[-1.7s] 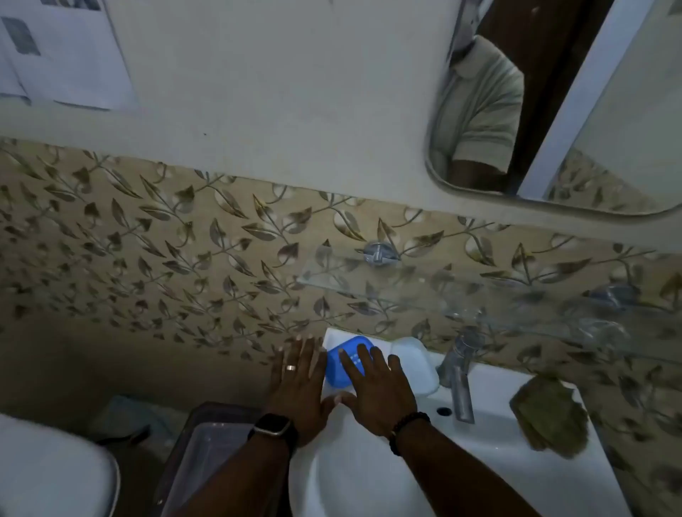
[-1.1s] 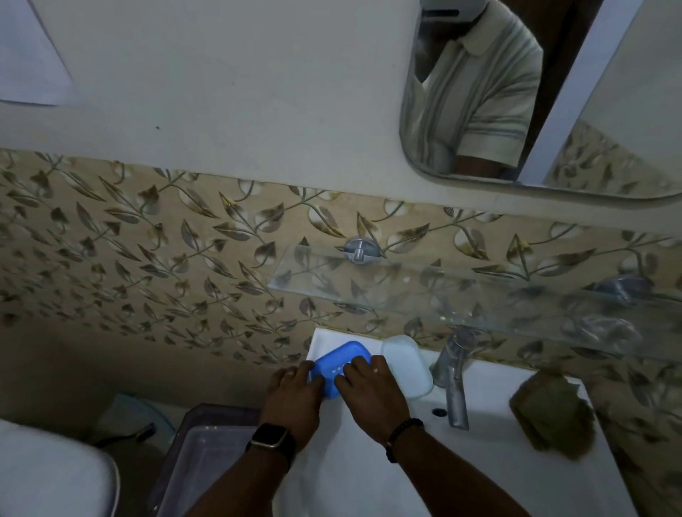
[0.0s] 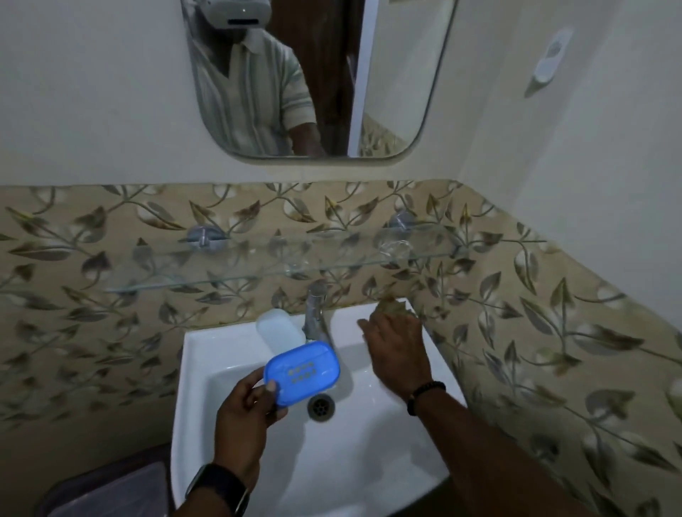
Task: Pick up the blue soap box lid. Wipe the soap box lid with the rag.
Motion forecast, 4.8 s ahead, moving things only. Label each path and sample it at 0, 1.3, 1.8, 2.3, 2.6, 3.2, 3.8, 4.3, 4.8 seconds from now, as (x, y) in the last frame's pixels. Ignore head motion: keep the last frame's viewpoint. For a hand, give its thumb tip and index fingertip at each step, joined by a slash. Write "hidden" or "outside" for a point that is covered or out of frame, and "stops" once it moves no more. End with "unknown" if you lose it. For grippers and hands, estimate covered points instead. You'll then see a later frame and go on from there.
blue soap box lid: (303, 372) (333, 363) (311, 386) (305, 367) (323, 362) (325, 362) (338, 360) (331, 360) (332, 361)
olive green rag: (390, 310) (356, 319) (318, 350) (300, 355) (307, 346) (340, 326) (349, 347) (359, 348) (348, 362)
left hand: (273, 383)/(270, 369) (304, 370)/(305, 360) (299, 372)/(305, 359) (281, 367)/(287, 355) (294, 367)/(300, 355) (293, 367)/(293, 353) (308, 372)/(307, 358) (297, 370)/(298, 358) (304, 365)/(303, 354)
right hand: (381, 339)/(366, 324) (368, 317)/(362, 315) (322, 371)/(311, 366) (307, 396)/(286, 388) (314, 377)/(297, 371) (358, 353)/(349, 345) (372, 343)/(366, 347) (381, 364)/(370, 354) (365, 364)/(353, 355)

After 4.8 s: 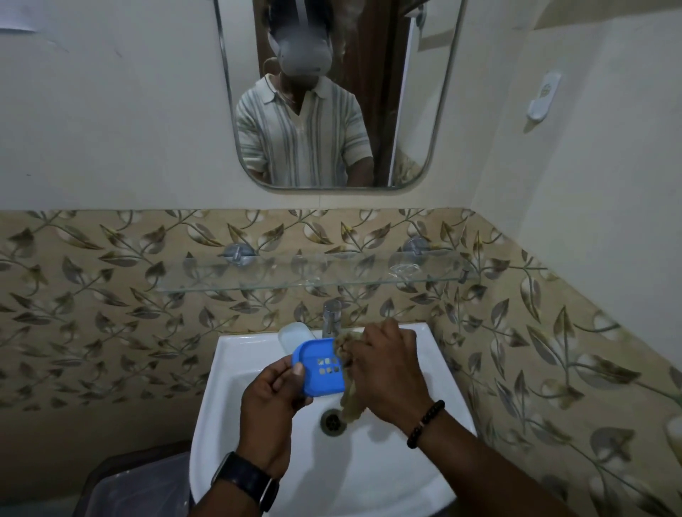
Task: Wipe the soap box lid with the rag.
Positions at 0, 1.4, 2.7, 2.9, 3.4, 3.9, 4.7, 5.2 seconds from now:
blue soap box lid: (326, 366) (330, 370) (361, 378) (365, 354) (366, 343) (347, 339) (356, 336) (357, 339)
olive green rag: (350, 373) (363, 338) (365, 351) (376, 319) (348, 334) (340, 356) (372, 390) (376, 393)
left hand: (301, 366)/(303, 358) (328, 355)/(334, 365) (331, 339)/(343, 359) (329, 340)/(339, 348) (331, 350)/(341, 352) (304, 346)/(324, 345) (324, 344)/(332, 334) (320, 354)/(317, 326)
right hand: (355, 371)/(347, 362) (343, 369)/(331, 350) (366, 347)/(350, 329) (386, 320)/(377, 305) (362, 365)/(342, 347) (353, 375)/(342, 358) (384, 342)/(412, 302) (383, 360)/(383, 340)

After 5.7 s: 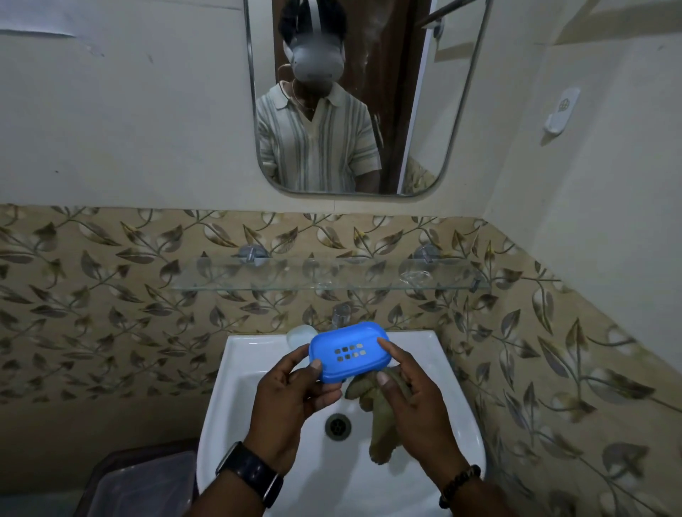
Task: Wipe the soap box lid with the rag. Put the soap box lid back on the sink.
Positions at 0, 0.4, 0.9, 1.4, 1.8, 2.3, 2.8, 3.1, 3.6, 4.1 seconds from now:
blue soap box lid: (350, 352) (294, 363) (257, 360) stops
olive green rag: (382, 408) (359, 411) (336, 409) (337, 408) (331, 411) (332, 409) (325, 402) (342, 404) (355, 438) (378, 425)
left hand: (318, 365)/(314, 345) (265, 383)/(261, 366) (230, 375)/(224, 363) (235, 363)/(231, 359) (238, 361)/(227, 358) (326, 386)/(323, 385) (339, 351)/(334, 360) (353, 371)/(337, 373) (338, 402)/(333, 357) (366, 409)/(373, 384)
right hand: (383, 374)/(382, 342) (358, 378)/(352, 352) (337, 379)/(329, 363) (338, 381)/(332, 366) (331, 380)/(328, 370) (336, 378)/(332, 364) (335, 393)/(352, 370) (346, 412)/(336, 395) (367, 407)/(363, 399) (409, 414)/(404, 414)

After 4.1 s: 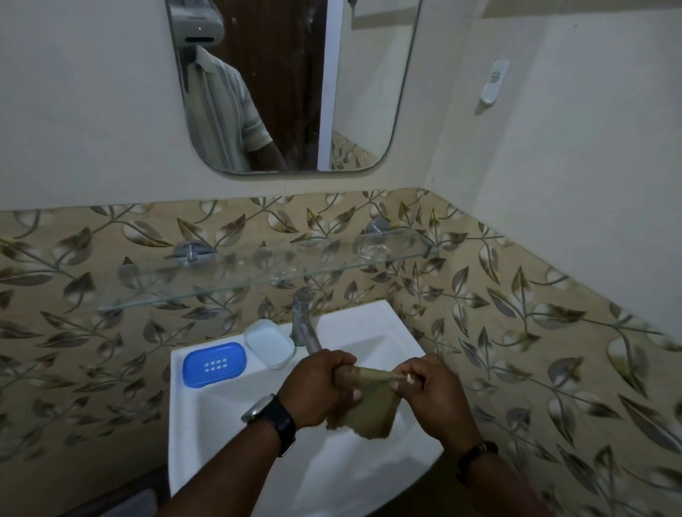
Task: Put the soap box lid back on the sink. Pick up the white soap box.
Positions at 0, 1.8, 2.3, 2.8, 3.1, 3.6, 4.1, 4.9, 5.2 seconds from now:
white soap box: (270, 343) (270, 343) (270, 343) (267, 341) (266, 339) (263, 337) (269, 344) (291, 404) (311, 397)
olive green rag: (369, 400) (369, 300) (369, 311) (369, 323) stops
left hand: (359, 388)/(358, 363) (382, 314)/(380, 306) (368, 316)/(366, 295) (270, 343)/(266, 316) (253, 361)/(251, 336) (266, 372)/(269, 352) (270, 379)/(269, 362) (289, 412)/(281, 391) (308, 399)/(303, 383)
right hand: (398, 382)/(394, 383) (386, 321)/(382, 301) (376, 309)/(374, 294) (273, 328)/(275, 297) (258, 354)/(261, 318) (285, 365)/(284, 366) (290, 375)/(289, 379) (296, 417)/(301, 427) (316, 412)/(308, 418)

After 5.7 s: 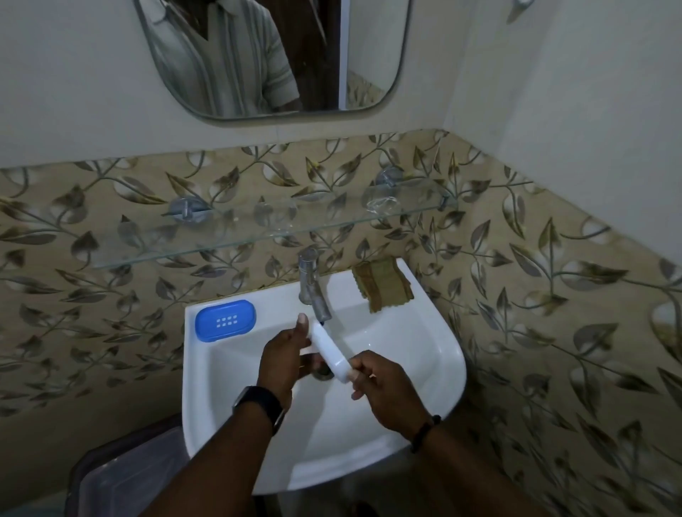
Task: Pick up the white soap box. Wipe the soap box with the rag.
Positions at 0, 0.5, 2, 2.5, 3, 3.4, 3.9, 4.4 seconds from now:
white soap box: (331, 351) (352, 321) (340, 293) (307, 301) (292, 305) (298, 307) (317, 303) (321, 318)
olive green rag: (383, 282) (383, 282) (320, 302) (299, 297) (306, 304) (292, 310) (321, 324) (344, 306)
left hand: (305, 318)/(315, 330) (328, 315)/(329, 310) (316, 311)/(304, 290) (284, 312)/(279, 290) (271, 315)/(265, 290) (274, 327)/(268, 299) (295, 307)/(301, 294) (311, 311)/(307, 317)
right hand: (353, 370)/(349, 377) (401, 300)/(394, 267) (322, 317)/(318, 305) (281, 339)/(286, 305) (305, 339)/(308, 305) (287, 352)/(285, 311) (325, 331)/(317, 321) (339, 307)/(331, 295)

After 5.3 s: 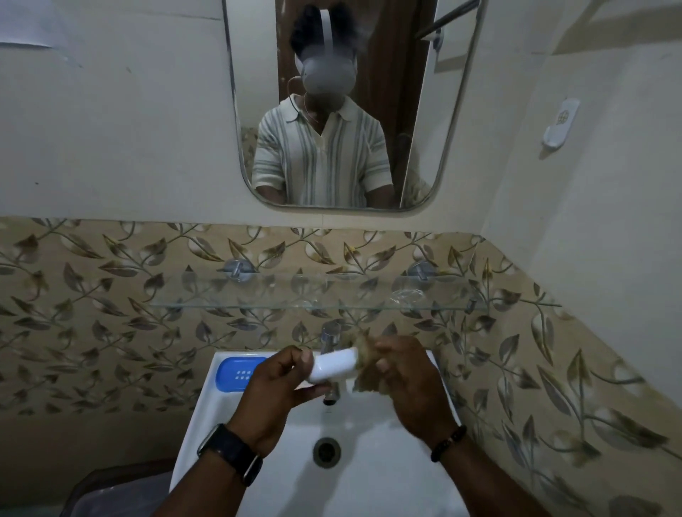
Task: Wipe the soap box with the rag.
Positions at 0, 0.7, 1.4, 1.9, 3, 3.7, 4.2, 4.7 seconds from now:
white soap box: (339, 365) (345, 368) (367, 361) hidden (351, 360) (328, 355) (327, 371) (328, 368)
olive green rag: (368, 361) (374, 365) (329, 357) (333, 354) (387, 376) (394, 383) (409, 375) (413, 353)
left hand: (309, 354)/(314, 371) (300, 341)/(324, 345) (340, 376)/(349, 354) (334, 362)/(346, 345) (317, 348)/(329, 342) (296, 361)/(302, 344) (294, 373)/(296, 350) (300, 378)/(297, 352)
right hand: (383, 356)/(374, 343) (375, 340)/(365, 332) (342, 386)/(322, 357) (351, 372)/(336, 341) (392, 354)/(391, 345) (396, 363)/(403, 352) (421, 354)/(418, 353) (417, 336)/(426, 337)

